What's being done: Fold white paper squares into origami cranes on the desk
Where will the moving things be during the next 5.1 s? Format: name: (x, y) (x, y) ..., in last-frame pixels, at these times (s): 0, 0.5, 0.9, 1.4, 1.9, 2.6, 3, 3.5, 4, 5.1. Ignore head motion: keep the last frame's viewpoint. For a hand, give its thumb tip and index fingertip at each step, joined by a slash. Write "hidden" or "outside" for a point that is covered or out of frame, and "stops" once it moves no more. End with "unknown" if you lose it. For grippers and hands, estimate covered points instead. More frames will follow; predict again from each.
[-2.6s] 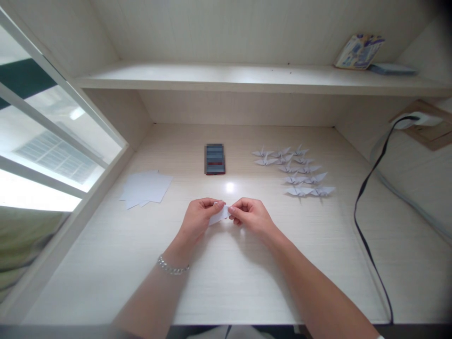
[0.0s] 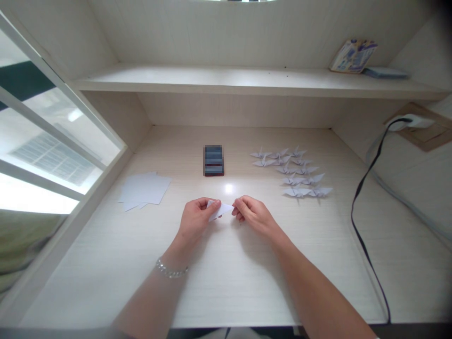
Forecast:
partly folded white origami paper: (222, 209) (222, 213) (222, 215) (220, 213) (221, 209) (224, 215) (229, 218) (212, 207) (229, 219) (231, 226)
left hand: (221, 203)/(222, 206) (226, 206)/(226, 210) (228, 208)/(227, 212) (221, 203)/(222, 208) (217, 199)/(218, 204) (226, 208)/(226, 211) (230, 211)/(229, 216) (213, 201)/(212, 204) (232, 212)/(231, 217) (225, 217)/(234, 214)
right hand: (235, 202)/(233, 211) (231, 208)/(231, 216) (231, 210)/(230, 216) (231, 210)/(233, 218) (239, 201)/(237, 209) (234, 212)/(232, 217) (237, 217)/(237, 221) (244, 214)/(244, 217) (235, 216)/(233, 220) (237, 207)/(237, 212)

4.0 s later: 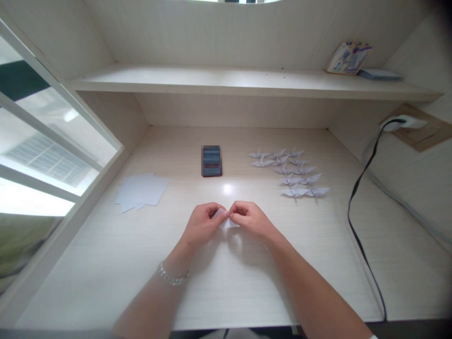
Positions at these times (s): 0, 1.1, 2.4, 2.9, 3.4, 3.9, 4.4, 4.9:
left hand: (230, 213)/(229, 217) (223, 218)/(232, 214) (222, 221)/(231, 218) (223, 220)/(230, 217) (225, 210)/(227, 211) (226, 210)/(226, 209) (224, 207)/(224, 211) (222, 206)/(218, 205)
right hand: (233, 217)/(231, 221) (235, 208)/(235, 213) (239, 208)/(240, 213) (238, 208)/(239, 211) (241, 199)/(241, 203) (231, 211)/(229, 214) (230, 213)/(230, 219) (236, 198)/(236, 204)

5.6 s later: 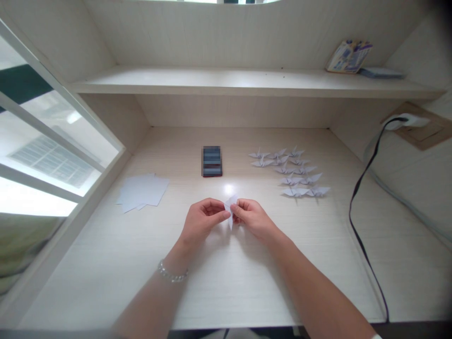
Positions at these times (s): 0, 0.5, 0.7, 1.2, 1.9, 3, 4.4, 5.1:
partly folded white origami paper: (231, 209) (227, 211) (222, 204) (221, 204) (221, 205) (224, 207) (234, 215) (232, 215)
left hand: (229, 215)/(224, 209) (225, 208)/(223, 206) (219, 202)/(218, 202) (227, 210)/(227, 209) (227, 211)/(226, 211) (223, 209)/(225, 208) (228, 212)/(225, 205) (226, 213)/(222, 206)
right hand: (229, 204)/(234, 216) (227, 206)/(234, 218) (226, 209)/(227, 210) (230, 211)/(226, 208) (230, 210)/(226, 209) (233, 209)/(226, 209) (229, 214)/(229, 208) (229, 214)/(228, 209)

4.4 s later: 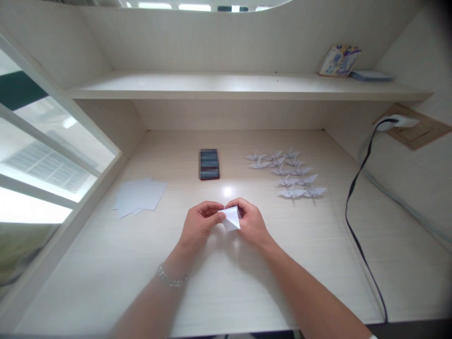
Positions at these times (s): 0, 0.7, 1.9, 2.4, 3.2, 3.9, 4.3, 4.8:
partly folded white origami paper: (231, 218) (229, 218) (224, 207) (225, 209) (224, 215) stops
left hand: (225, 215)/(223, 208) (223, 217)/(219, 209) (225, 213)/(219, 196) (225, 213)/(220, 202) (218, 210)/(220, 206) (222, 213)/(223, 207) stops
right hand: (227, 217)/(226, 211) (226, 217)/(225, 212) (232, 204)/(233, 199) (230, 206)/(230, 200) (228, 209)/(227, 204) (230, 208)/(227, 204) (228, 210)/(226, 207) (227, 211)/(224, 209)

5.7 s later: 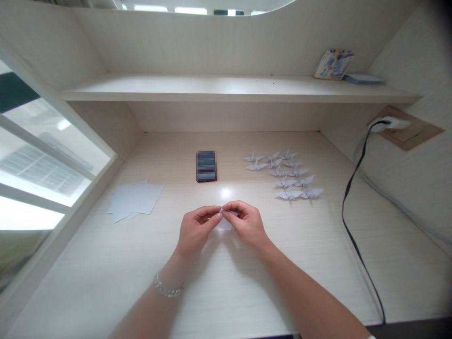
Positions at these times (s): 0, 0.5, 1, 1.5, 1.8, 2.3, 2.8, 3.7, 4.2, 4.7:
partly folded white origami paper: (225, 222) (223, 221) (223, 222) (224, 222) (224, 222) (225, 222) (225, 222) (215, 208) (210, 206) (212, 206)
left hand: (222, 216)/(223, 210) (220, 215)/(220, 209) (220, 215)/(220, 210) (220, 215)/(221, 212) (221, 214)/(221, 213) (220, 214)/(220, 210) (219, 214)/(220, 214) (208, 205)/(208, 206) (202, 202)/(202, 203) (205, 203)/(203, 203)

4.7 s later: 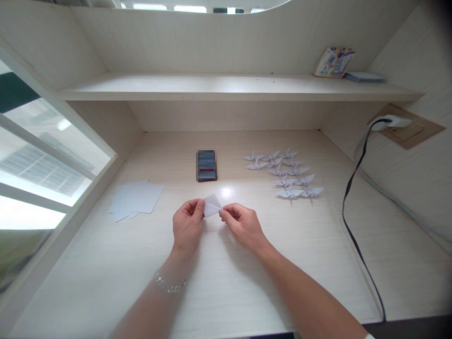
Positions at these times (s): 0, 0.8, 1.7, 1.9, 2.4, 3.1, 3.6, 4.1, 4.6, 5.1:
partly folded white origami paper: (212, 205) (212, 206) (220, 213) (221, 214) (224, 217) (222, 215) (223, 225) (223, 213) (226, 215) (228, 208)
left hand: (205, 202)/(203, 202) (205, 201)/(204, 202) (216, 208)/(214, 209) (216, 208)/(215, 209) (219, 210)/(218, 212) (216, 210)/(216, 211) (220, 214)/(220, 217) (226, 217)/(223, 214) (226, 218)/(225, 215) (226, 216)/(225, 220)
right hand: (221, 212)/(220, 215) (225, 209)/(222, 214) (223, 209)/(223, 211) (223, 210)/(223, 209) (223, 210)/(225, 209) (228, 203)/(226, 201) (223, 216)/(222, 212) (226, 209)/(228, 207) (229, 207)/(227, 208) (234, 200)/(233, 201)

